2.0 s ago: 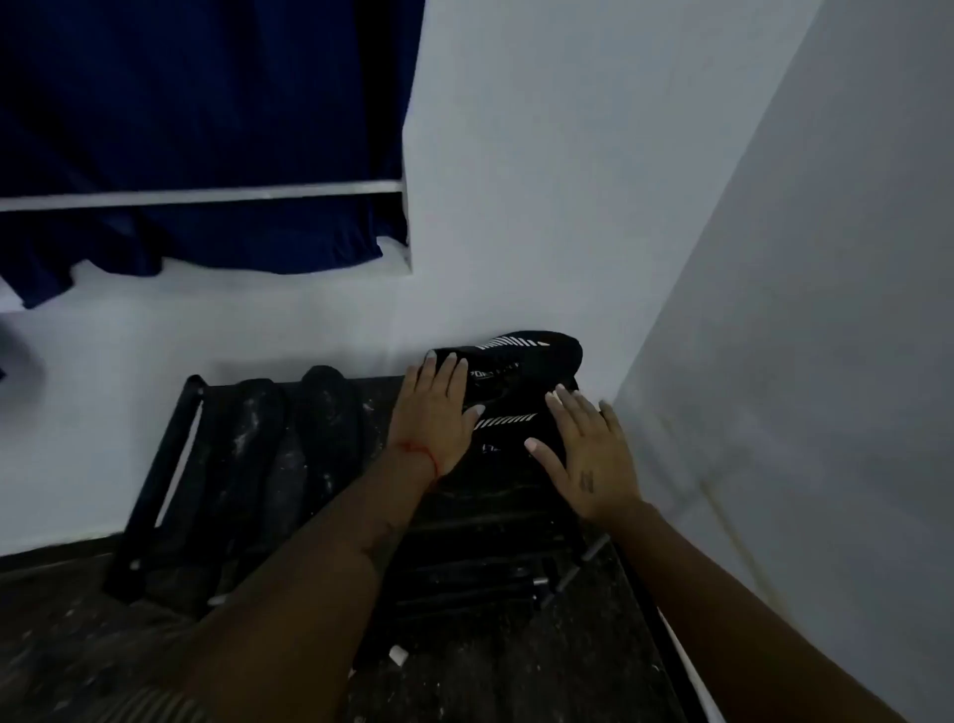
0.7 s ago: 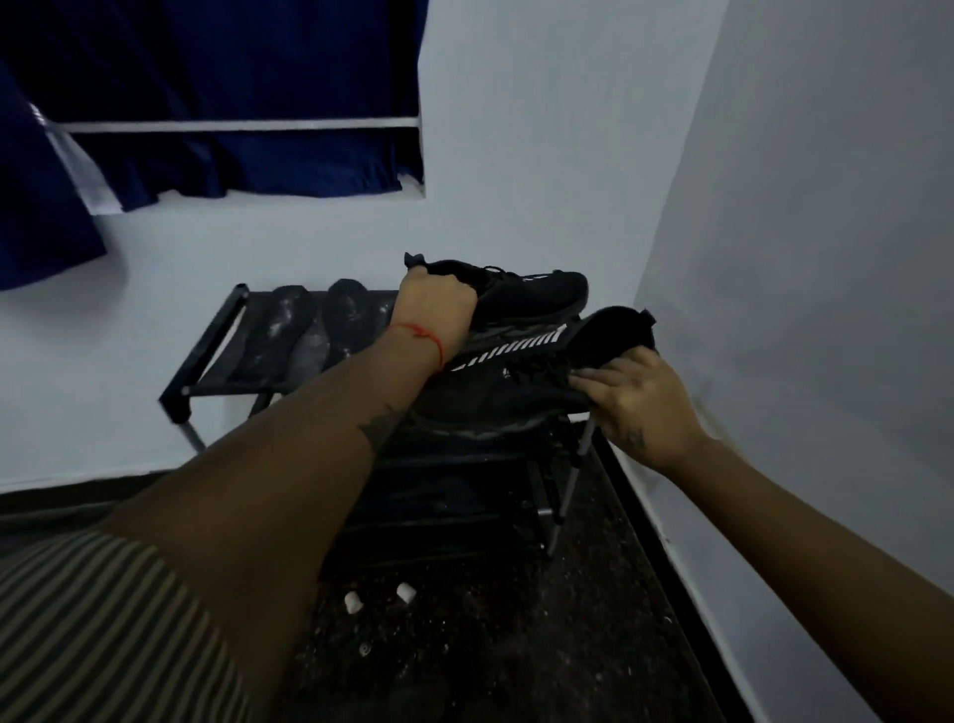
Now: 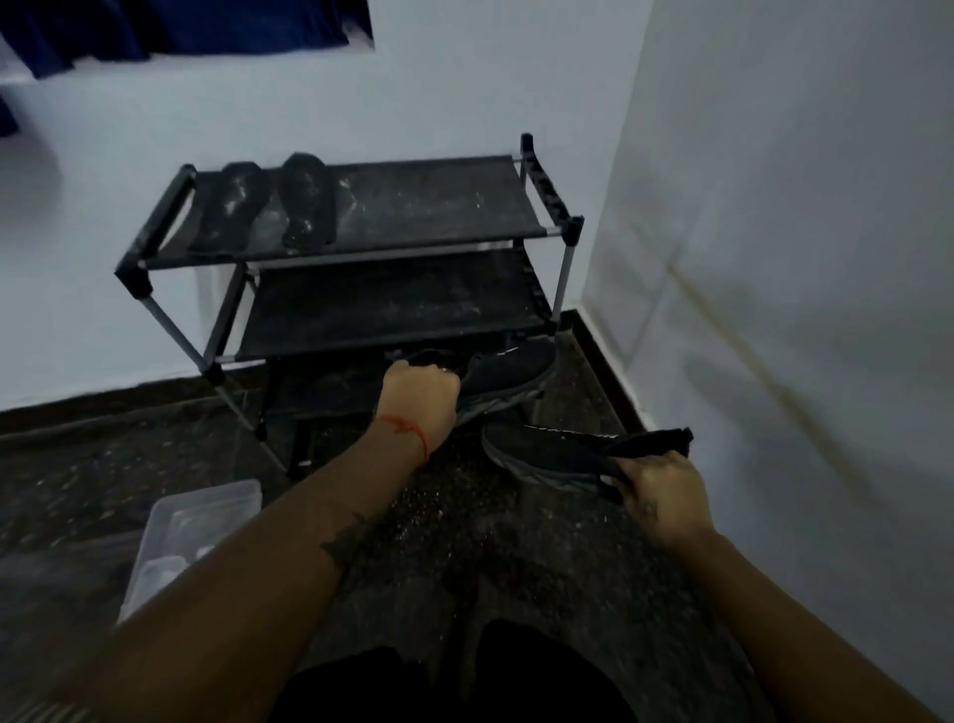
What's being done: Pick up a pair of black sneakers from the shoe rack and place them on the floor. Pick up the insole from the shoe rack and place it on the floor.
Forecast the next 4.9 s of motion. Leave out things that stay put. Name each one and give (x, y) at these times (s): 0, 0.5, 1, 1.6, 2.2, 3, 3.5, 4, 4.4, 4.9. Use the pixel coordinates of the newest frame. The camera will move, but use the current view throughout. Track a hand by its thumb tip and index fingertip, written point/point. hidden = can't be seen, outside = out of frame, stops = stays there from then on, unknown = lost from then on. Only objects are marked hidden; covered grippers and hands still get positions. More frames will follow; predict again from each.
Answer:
black sneaker with white stripes: (480, 380) (467, 486) (472, 501) (488, 523) (485, 498) stops
black sneaker with white stripes: (574, 455) (557, 524) (550, 504) (546, 519) (531, 490) stops
black insole: (228, 207) (228, 207) (228, 207) (228, 207) (228, 207) (228, 207) (228, 207) (232, 204) (212, 204) (173, 213)
left hand: (445, 390)/(444, 386) (452, 505)/(450, 505) (481, 521)/(480, 524) (509, 541)/(511, 551) (513, 508)/(502, 494) (293, 265)/(246, 222) (208, 222)/(169, 196) (215, 229)/(203, 233) (209, 225)/(204, 221) (158, 256)/(174, 231)
right hand: (609, 482)/(612, 471) (570, 529)/(579, 532) (562, 522)/(565, 525) (540, 547)/(544, 545) (524, 503)/(539, 500) (345, 269)/(366, 238) (293, 199)/(310, 186) (326, 217)/(332, 199) (321, 211)/(324, 190) (333, 212)/(327, 193)

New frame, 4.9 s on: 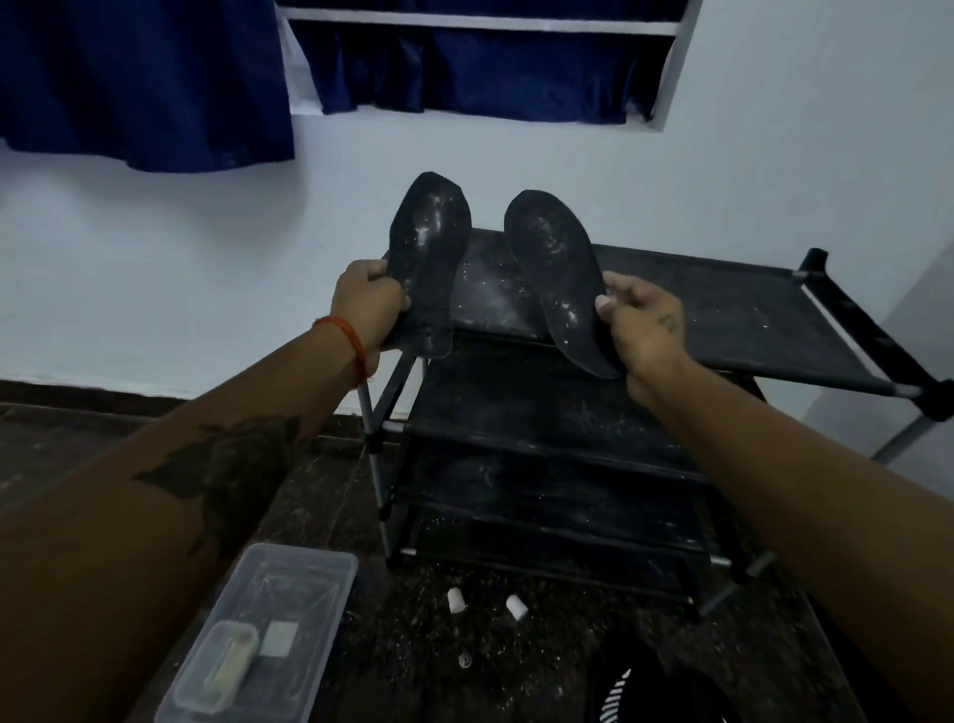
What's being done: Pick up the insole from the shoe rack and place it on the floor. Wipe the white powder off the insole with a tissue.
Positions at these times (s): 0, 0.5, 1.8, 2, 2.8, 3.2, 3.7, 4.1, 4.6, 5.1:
black insole: (426, 265) (378, 433) outside outside outside outside outside outside outside (370, 694)
black insole: (563, 283) (537, 437) (461, 720) (461, 722) outside stops
crumpled white tissue: (228, 666) (228, 666) (228, 666) (228, 666) (228, 666) (228, 666) (276, 643) (317, 623) outside (385, 668)
left hand: (395, 309)/(421, 285) (346, 486)/(352, 432) outside outside (254, 658)/(206, 653) (231, 671)/(171, 664) (226, 678)/(175, 667) (289, 686)/(278, 656) outside (349, 711)/(358, 700)
right hand: (600, 301)/(595, 277) (583, 452)/(578, 418) outside/(478, 711) outside/(483, 715) (287, 629)/(301, 600) (220, 652)/(214, 641) (208, 659)/(214, 643) (324, 613)/(330, 607) outside (388, 667)/(385, 668)

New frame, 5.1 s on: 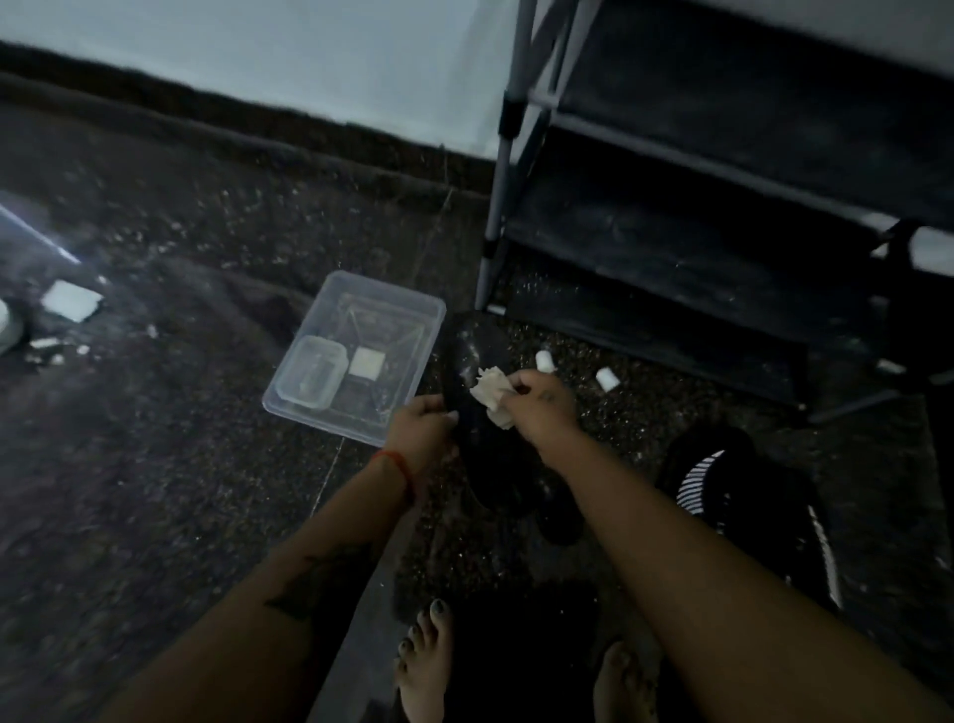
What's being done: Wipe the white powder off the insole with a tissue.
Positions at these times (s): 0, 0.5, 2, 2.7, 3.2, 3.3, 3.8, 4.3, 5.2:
black insole: (483, 410) (555, 463) (600, 528) (598, 555) (604, 556) (591, 558) (588, 542) (561, 522) (558, 550)
crumpled white tissue: (493, 394) (585, 372) (548, 256) (506, 261) (549, 224) (522, 238) (595, 231) (604, 268) (515, 280)
left hand: (454, 423)/(465, 415) (367, 225)/(532, 273) (472, 283)/(592, 283) (481, 269)/(605, 282) (490, 273)/(606, 291) (481, 273)/(596, 291) (497, 276)/(614, 307) (459, 250)/(575, 288) (489, 253)/(548, 306)
right hand: (497, 393)/(493, 394) (578, 373)/(568, 388) (591, 275)/(545, 242) (543, 318)/(499, 285) (598, 294)/(537, 252) (566, 308)/(512, 281) (643, 278)/(586, 194) (644, 301)/(597, 262) (581, 328)/(510, 294)

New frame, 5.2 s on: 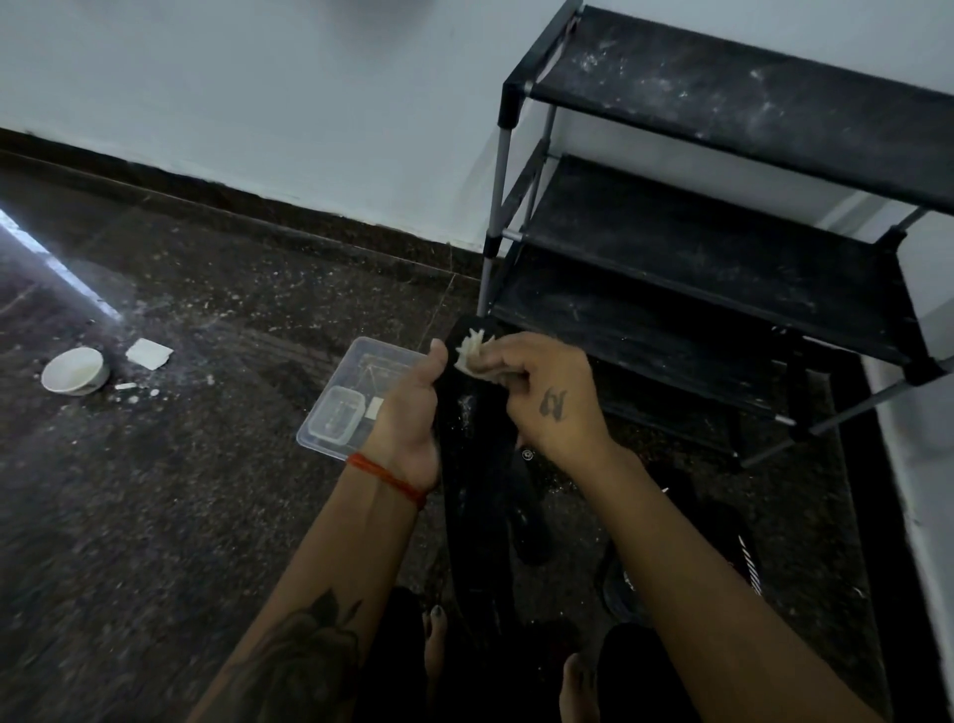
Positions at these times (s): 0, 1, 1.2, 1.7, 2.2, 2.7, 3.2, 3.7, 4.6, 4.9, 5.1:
crumpled white tissue: (475, 353) (498, 338) (460, 365) (477, 347) (489, 339) (500, 373) (467, 409) (455, 390) (489, 395) (450, 385) (456, 425)
left hand: (459, 343)/(492, 367) (455, 343)/(509, 361) (438, 336)/(499, 365) (444, 337)/(506, 357) (437, 336)/(503, 359) (433, 329)/(503, 354) (436, 335)/(500, 353) (429, 330)/(492, 353) (428, 328)/(495, 349) (430, 328)/(489, 353) (427, 330)/(487, 347)
right hand: (511, 379)/(472, 361) (515, 359)/(494, 322) (477, 376)/(449, 358) (495, 368)/(471, 340) (516, 356)/(490, 327) (534, 380)/(501, 361) (506, 413)/(474, 420) (480, 400)/(451, 384) (527, 385)/(492, 378) (469, 408)/(450, 385) (489, 417)/(458, 423)

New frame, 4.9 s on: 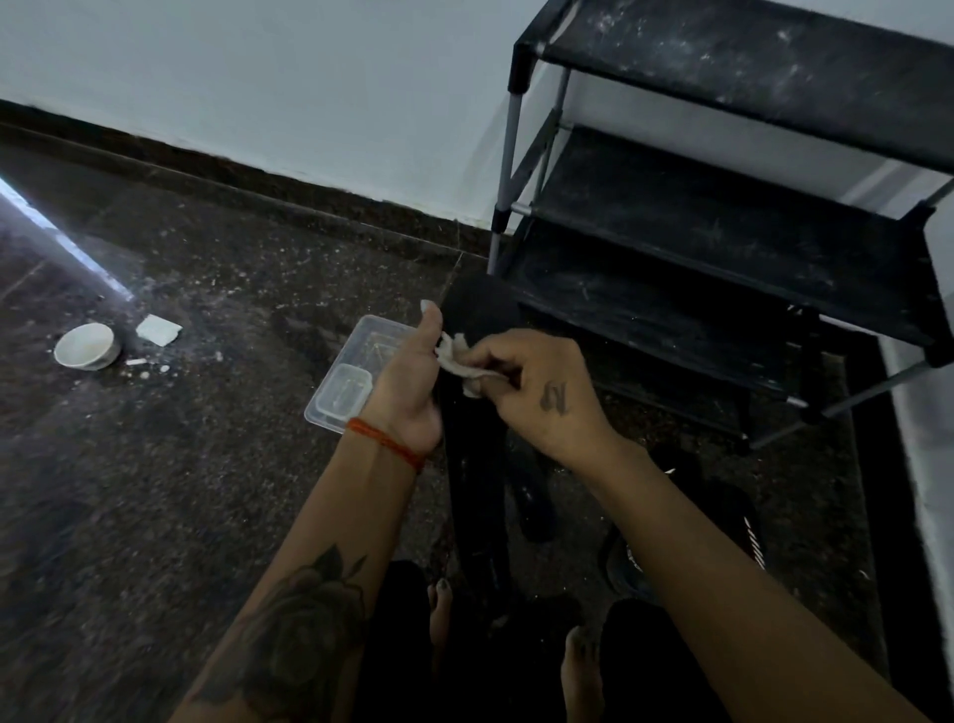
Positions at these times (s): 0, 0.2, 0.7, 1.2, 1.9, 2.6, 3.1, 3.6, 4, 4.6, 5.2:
crumpled white tissue: (456, 359) (462, 400) (451, 370) (484, 331) (468, 340) (457, 353) (490, 324) (496, 377) (451, 374) (502, 307) (498, 314)
left hand: (436, 301)/(495, 327) (433, 303)/(494, 321) (434, 304)/(492, 328) (446, 305)/(508, 323) (446, 308)/(504, 331) (442, 306)/(497, 328) (443, 307)/(505, 324) (433, 302)/(498, 321) (438, 307)/(499, 321) (458, 308)/(518, 327) (449, 309)/(508, 319)
right hand: (475, 383)/(456, 360) (495, 393)/(463, 398) (475, 384)/(448, 365) (506, 359)/(486, 331) (497, 361)/(471, 344) (489, 366)/(460, 354) (510, 350)/(490, 322) (533, 361)/(493, 359) (483, 375)/(450, 369) (516, 337)/(503, 308) (516, 341)/(497, 309)

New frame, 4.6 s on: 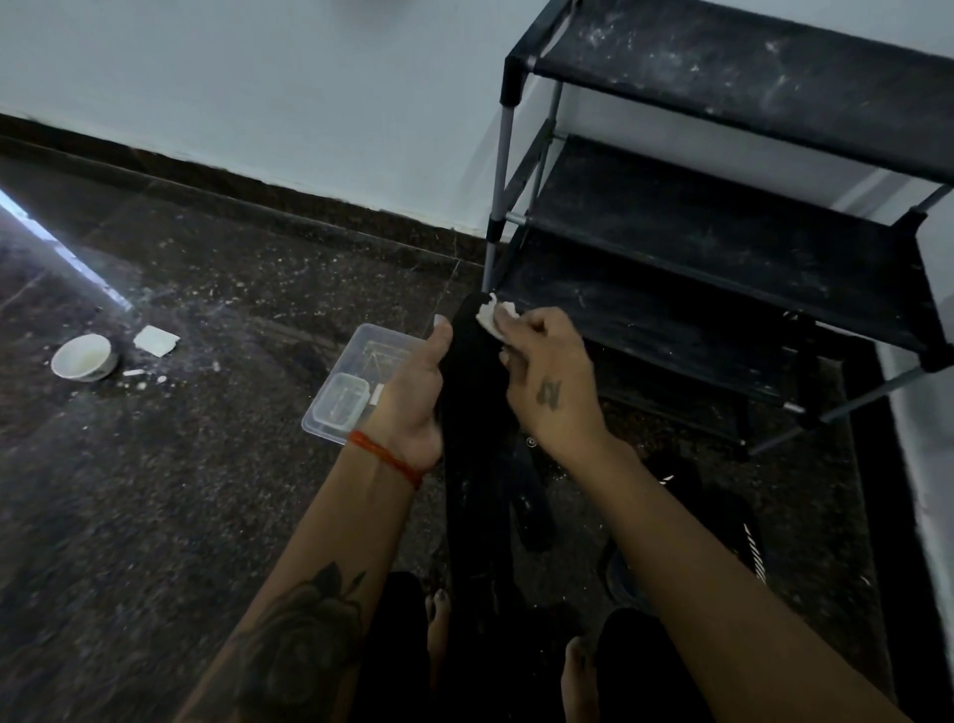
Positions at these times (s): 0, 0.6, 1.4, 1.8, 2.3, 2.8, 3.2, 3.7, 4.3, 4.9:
black insole: (479, 447) (474, 447) (477, 446) (477, 443) (477, 443) (476, 445) (475, 447) (478, 445) (485, 406) (475, 397)
crumpled white tissue: (495, 318) (492, 324) (497, 315) (504, 305) (512, 288) (513, 300) (489, 329) (488, 344) (506, 307) (451, 358)
left hand: (451, 319)/(511, 337) (442, 320)/(501, 329) (457, 317)/(506, 338) (449, 317)/(507, 340) (460, 314)/(517, 346) (458, 313)/(517, 338) (447, 312)/(509, 333) (445, 316)/(502, 337) (472, 320)/(525, 357) (447, 321)/(506, 356)
right hand: (509, 347)/(496, 318) (510, 351)/(490, 319) (503, 350)/(486, 299) (521, 334)/(501, 291) (538, 319)/(513, 278) (520, 317)/(509, 299) (511, 351)/(483, 323) (499, 353)/(483, 331) (533, 327)/(510, 309) (473, 360)/(442, 362)

